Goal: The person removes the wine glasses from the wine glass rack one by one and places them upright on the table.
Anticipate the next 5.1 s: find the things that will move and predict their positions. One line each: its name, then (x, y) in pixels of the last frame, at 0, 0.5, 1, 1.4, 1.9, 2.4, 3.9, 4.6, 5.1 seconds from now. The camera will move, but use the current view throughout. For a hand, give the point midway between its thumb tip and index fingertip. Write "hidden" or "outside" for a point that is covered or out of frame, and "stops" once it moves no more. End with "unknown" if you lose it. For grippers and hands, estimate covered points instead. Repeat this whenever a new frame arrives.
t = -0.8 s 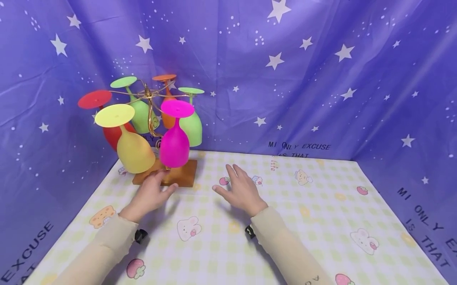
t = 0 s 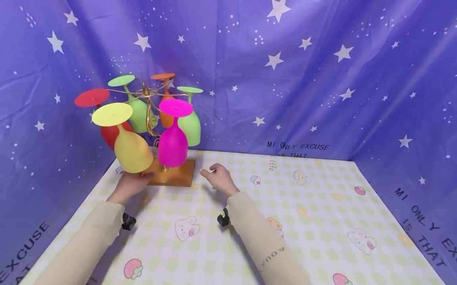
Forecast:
gold wine glass rack with wooden base: (154, 137) (154, 137) (154, 137) (155, 137) (154, 137) (155, 137) (165, 138) (172, 138) (175, 139)
yellow plastic wine glass: (127, 141) (127, 141) (128, 142) (128, 142) (128, 141) (127, 143) (140, 144) (148, 145) (152, 146)
left hand: (155, 170) (149, 169) (148, 174) (147, 174) (148, 173) (148, 174) (157, 175) (162, 177) (165, 179)
right hand: (211, 170) (202, 173) (194, 179) (195, 181) (195, 181) (195, 180) (203, 181) (209, 182) (213, 182)

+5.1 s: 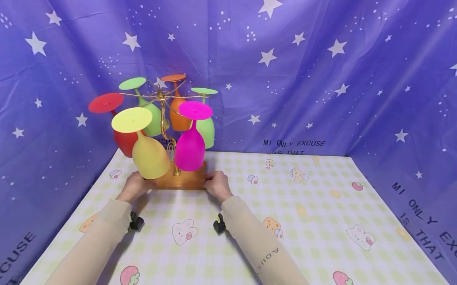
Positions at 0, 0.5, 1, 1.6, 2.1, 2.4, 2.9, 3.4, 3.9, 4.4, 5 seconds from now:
gold wine glass rack with wooden base: (169, 141) (172, 141) (173, 141) (173, 141) (176, 142) (176, 142) (177, 141) (177, 141) (177, 141) (179, 142) (184, 142)
yellow plastic wine glass: (145, 148) (150, 148) (151, 148) (151, 149) (154, 148) (155, 149) (155, 149) (156, 149) (157, 149) (158, 149) (167, 149)
left hand: (160, 181) (162, 182) (163, 182) (163, 182) (165, 182) (166, 182) (166, 182) (166, 183) (166, 182) (167, 182) (172, 185)
right hand: (209, 183) (211, 184) (212, 184) (213, 184) (215, 185) (215, 184) (215, 184) (216, 184) (216, 184) (217, 184) (221, 184)

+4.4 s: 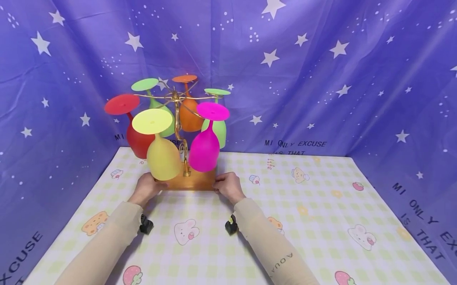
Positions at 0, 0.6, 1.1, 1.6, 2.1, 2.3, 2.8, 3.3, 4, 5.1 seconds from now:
gold wine glass rack with wooden base: (181, 142) (186, 142) (191, 143) (196, 143) (202, 143) (204, 143) (211, 144) (218, 144) (225, 144) (226, 144)
yellow plastic wine glass: (161, 149) (169, 149) (175, 150) (182, 150) (189, 151) (192, 151) (199, 151) (208, 152) (217, 152) (218, 153)
left hand: (169, 182) (174, 185) (177, 186) (181, 184) (186, 185) (188, 184) (193, 185) (199, 185) stops
right hand: (219, 184) (223, 184) (227, 184) (233, 184) (238, 185) (240, 185) (245, 186) (251, 186) (257, 187) (258, 186)

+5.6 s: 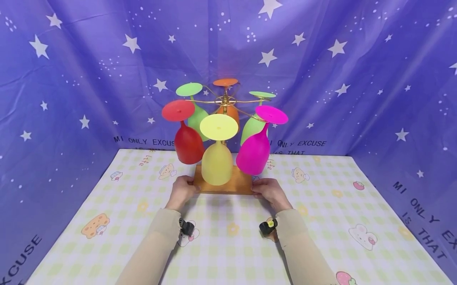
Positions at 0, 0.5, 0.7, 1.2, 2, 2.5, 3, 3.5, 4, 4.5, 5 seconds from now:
right hand: (258, 188) (258, 188) (258, 186) (265, 177) (276, 163) (281, 158) (291, 153) (283, 154) (267, 149) (251, 137) (239, 128)

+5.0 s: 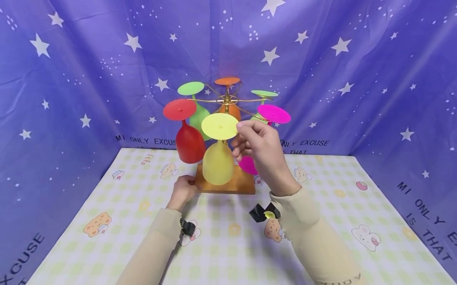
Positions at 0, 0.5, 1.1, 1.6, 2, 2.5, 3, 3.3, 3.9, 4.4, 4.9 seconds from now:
yellow plastic wine glass: (218, 152) (218, 150) (218, 148) (216, 145) (214, 143) (219, 138) (223, 137) (227, 137) (232, 136) (236, 139) (239, 148)
right hand: (241, 128) (238, 126) (238, 121) (236, 116) (232, 112) (239, 109) (243, 106) (245, 104) (255, 104) (262, 108) (268, 121)

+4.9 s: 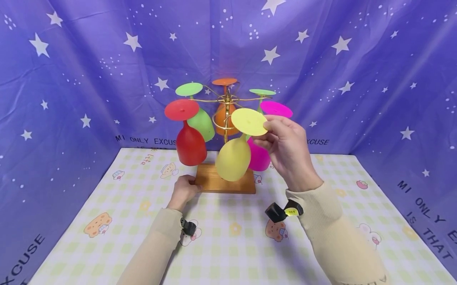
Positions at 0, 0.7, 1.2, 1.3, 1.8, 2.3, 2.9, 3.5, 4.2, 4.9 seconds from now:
yellow plastic wine glass: (239, 148) (239, 159) (238, 167) (238, 168) (233, 171) (231, 172) (233, 172) (228, 169) (226, 178) (222, 188)
left hand: (203, 185) (203, 185) (203, 185) (203, 185) (204, 183) (209, 176) (215, 175) (208, 172) (207, 173) (208, 178)
right hand: (269, 120) (271, 134) (273, 144) (272, 146) (269, 151) (267, 154) (272, 155) (269, 158) (267, 166) (266, 172)

